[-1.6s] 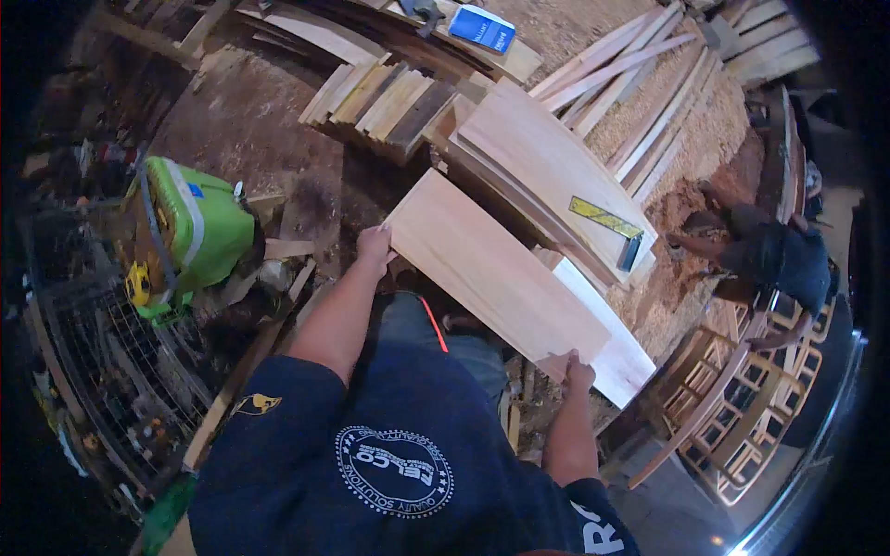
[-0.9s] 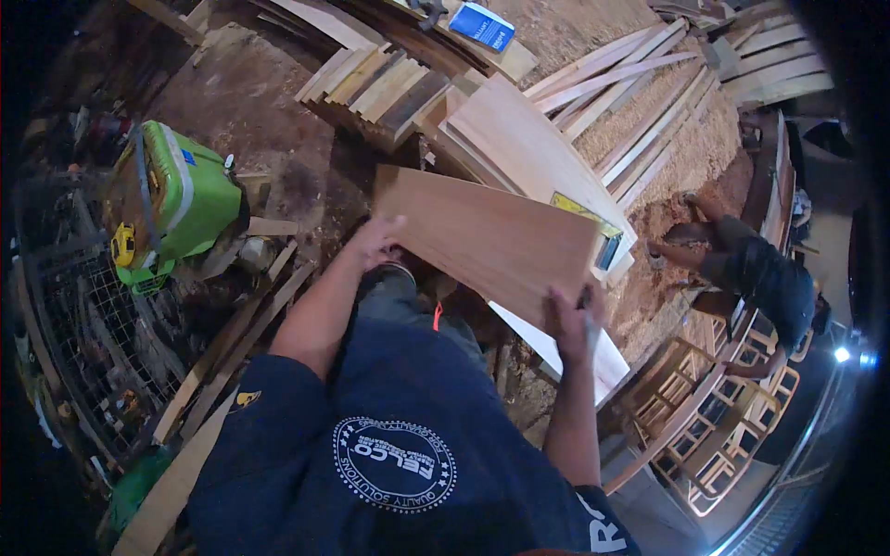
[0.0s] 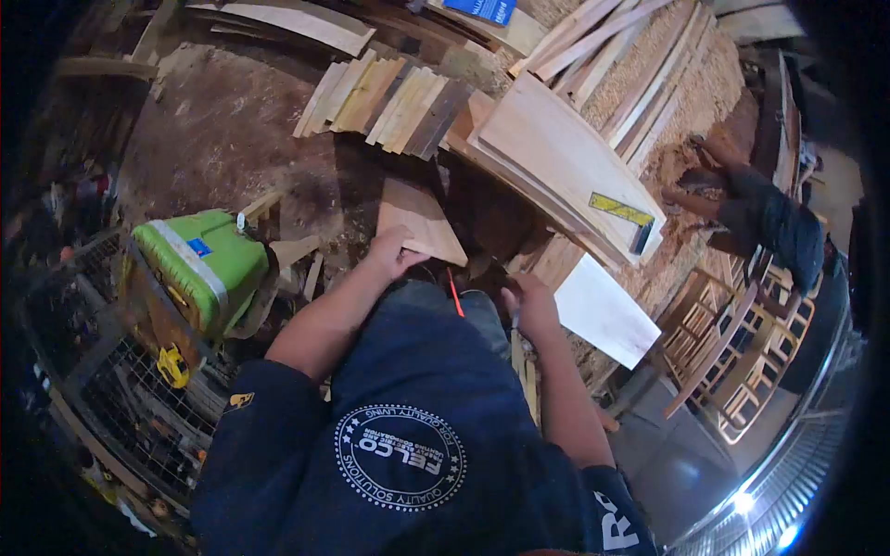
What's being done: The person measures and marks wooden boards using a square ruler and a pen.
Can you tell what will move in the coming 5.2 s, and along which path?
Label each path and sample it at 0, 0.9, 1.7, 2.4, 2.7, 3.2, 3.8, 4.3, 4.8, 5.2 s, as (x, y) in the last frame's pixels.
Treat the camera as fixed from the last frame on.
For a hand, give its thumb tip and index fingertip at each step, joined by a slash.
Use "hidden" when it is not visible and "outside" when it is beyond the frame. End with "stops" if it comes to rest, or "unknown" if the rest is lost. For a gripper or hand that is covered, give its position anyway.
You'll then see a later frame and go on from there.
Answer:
short wooden board: (420, 222) (377, 158) stops
long curved wooden board: (567, 160) (567, 160) (567, 160) (567, 160) (567, 160) (567, 160) (576, 187) (585, 193) (637, 266) (623, 330)
yellow square ruler with black handle: (623, 211) (623, 211) (623, 211) (623, 211) (623, 211) (632, 215) (618, 151) (628, 157) (679, 272) (663, 349)
pen: hidden (533, 347) (550, 355) (562, 409) (559, 400) (545, 392) (545, 390) (561, 379) (574, 378) (565, 411)
left hand: (410, 232)/(413, 226) (363, 144)/(375, 154) (427, 233)/(417, 237) (550, 292)/(547, 279) (589, 268)/(587, 254) (615, 222)/(627, 203) (610, 167)/(601, 141) (617, 176)/(616, 153) (665, 299)/(669, 273) (648, 358)/(656, 349)
right hand: (506, 292)/(513, 277) (522, 332)/(527, 327) (546, 341)/(540, 341) (563, 401)/(556, 401) (561, 393)/(555, 393) (551, 386)/(542, 386) (552, 377)/(541, 378) (568, 368)/(558, 369) (577, 371)/(571, 369) (566, 406)/(560, 406)

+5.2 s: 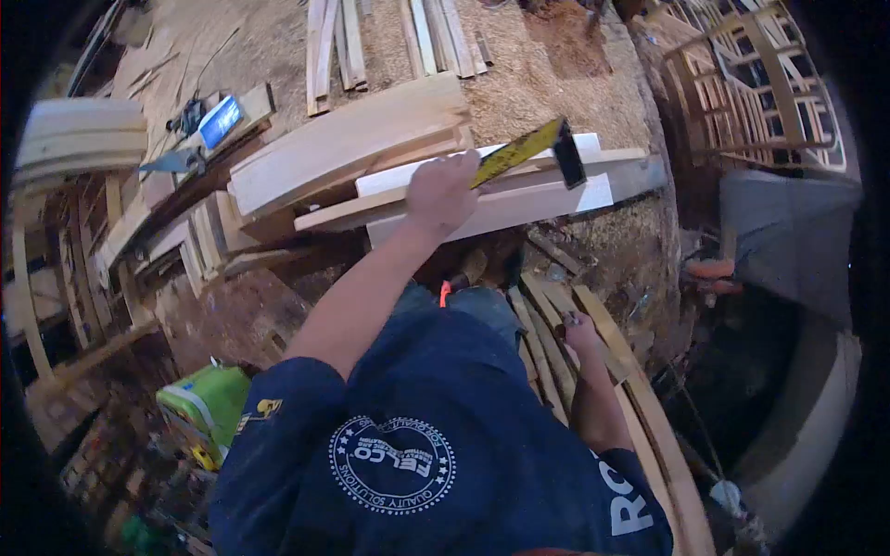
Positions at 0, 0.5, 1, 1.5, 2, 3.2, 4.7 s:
long curved wooden board: (473, 188) (464, 177) (456, 176) (485, 174) (513, 180) (484, 170) (496, 175)
yellow square ruler with black handle: (519, 150) (404, 176) (412, 171) (411, 174) (344, 171) (318, 174) (316, 162)
pen: (572, 320) (551, 311) (516, 333) (520, 337) (610, 260) (650, 139) (641, 146)
left hand: (476, 187)/(467, 168) (374, 212)/(365, 186) (372, 215)/(362, 188) (373, 215)/(367, 185) (373, 211)/(352, 198) (350, 203)/(344, 210) (344, 195)/(336, 203)
right hand: (564, 313)/(562, 318) (538, 306)/(541, 304) (503, 328)/(506, 330) (509, 329)/(510, 334) (603, 249)/(601, 249) (632, 136)/(628, 141) (631, 136)/(628, 141)

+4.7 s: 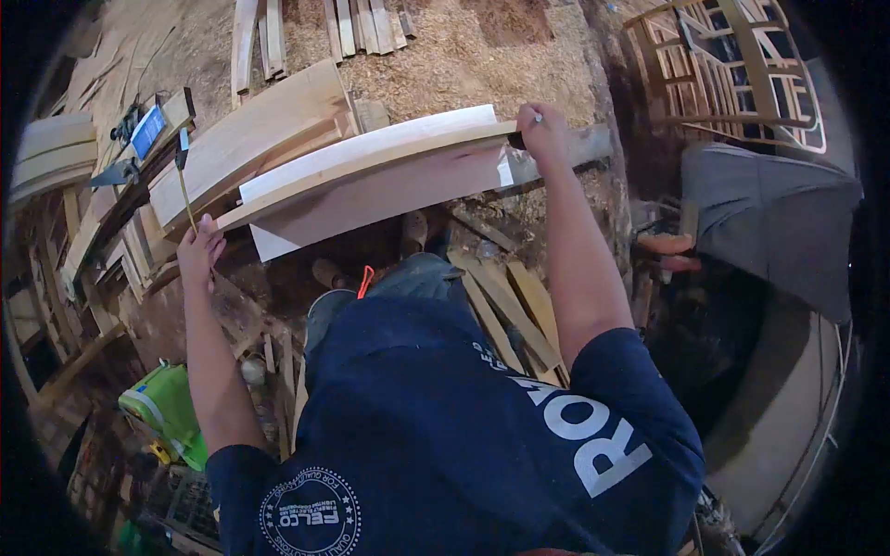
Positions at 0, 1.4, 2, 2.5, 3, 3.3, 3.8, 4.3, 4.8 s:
long curved wooden board: (369, 165) (239, 218) (241, 215) (242, 215) (241, 214) (242, 214) (243, 214) (345, 173) (379, 164)
yellow square ruler with black handle: (185, 188) (199, 195) (198, 201) (197, 203) (197, 204) (198, 203) (196, 197) (195, 187) (193, 182)
pen: (535, 117) (266, 244) (263, 240) (264, 239) (261, 238) (259, 239) (286, 252) (396, 231) (518, 172)
right hand: (520, 107)/(521, 113) (249, 238)/(247, 228) (250, 236)/(245, 226) (250, 235)/(245, 227) (248, 238)/(243, 228) (246, 239)/(241, 228) (268, 258)/(272, 254) (369, 234)/(376, 228) (492, 169)/(497, 160)

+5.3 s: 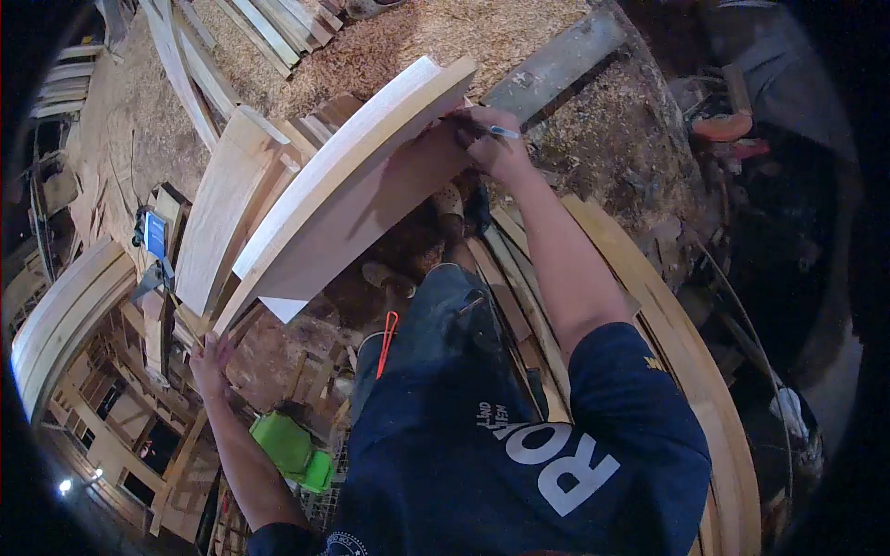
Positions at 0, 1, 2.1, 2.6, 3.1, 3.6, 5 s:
long curved wooden board: (338, 188) (337, 188) (337, 187) (336, 185) (337, 184) (338, 185) (299, 209)
right hand: (461, 137)/(448, 118) (462, 133)/(449, 118) (475, 119)/(472, 104) (471, 114)/(470, 102) (469, 112)/(469, 99) (470, 113)/(469, 101) (526, 234)/(529, 242)

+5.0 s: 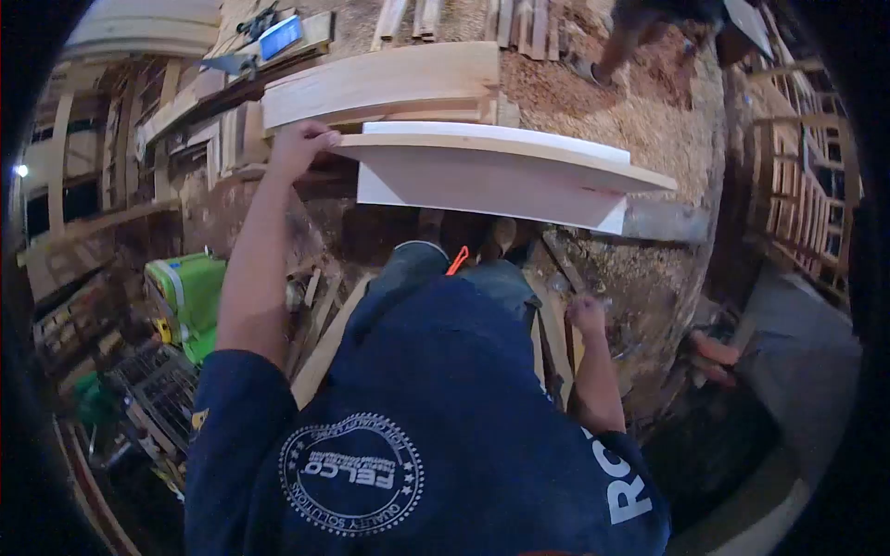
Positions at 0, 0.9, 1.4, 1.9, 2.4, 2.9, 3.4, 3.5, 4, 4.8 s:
long curved wooden board: (508, 150) (415, 95) (384, 88) (384, 89) (377, 85) stops
yellow square ruler with black handle: hidden hidden hidden hidden hidden (609, 6) (555, 20) (542, 46) (563, 176) (592, 189)
pen: hidden hidden hidden hidden hidden hidden hidden hidden (589, 260) (606, 275)
left hand: (335, 138)/(327, 135) (356, 86)/(361, 69) (337, 66)/(339, 45) (374, 94)/(374, 71) outside outside (492, 24)/(491, 4) (496, 60)/(490, 42) (562, 215)/(561, 202) (586, 145)/(594, 124)
right hand: (575, 298)/(572, 305) (500, 355)/(497, 359) (526, 337)/(523, 341) (490, 350)/(496, 351) (506, 334)/(502, 338) (469, 365)/(470, 369) (505, 326)/(498, 332) (511, 291)/(507, 301) (566, 231)/(562, 225) (612, 254)/(618, 249)

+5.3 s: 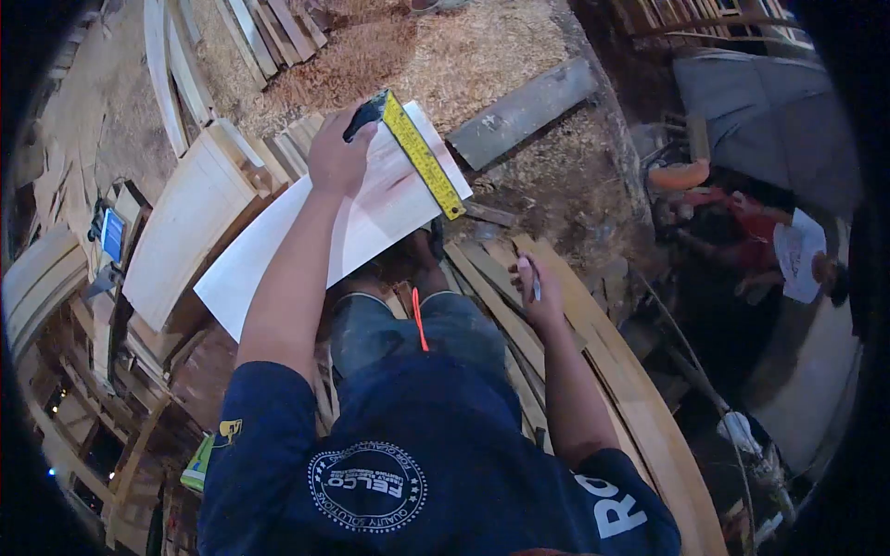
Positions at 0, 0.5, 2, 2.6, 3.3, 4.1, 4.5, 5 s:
yellow square ruler with black handle: (421, 153) (418, 140) (336, 118) (364, 112) (292, 159) (134, 426) (168, 412) (174, 402)
pen: (534, 281) (503, 188) (437, 116) (454, 145) (517, 244) (223, 304) (210, 256) (207, 253)
left hand: (372, 128)/(360, 103) (373, 126)/(360, 103) (367, 124)/(352, 105) (368, 122)/(356, 103) (362, 129)/(345, 110) (209, 300)/(230, 290) (229, 295)/(207, 285) (231, 274)/(206, 267)
right hand: (521, 263)/(519, 256) (475, 171)/(466, 168) (415, 112)/(412, 108) (434, 143)/(437, 142) (488, 235)/(484, 229) (206, 304)/(211, 295) (199, 257)/(199, 254) (200, 261)/(202, 253)

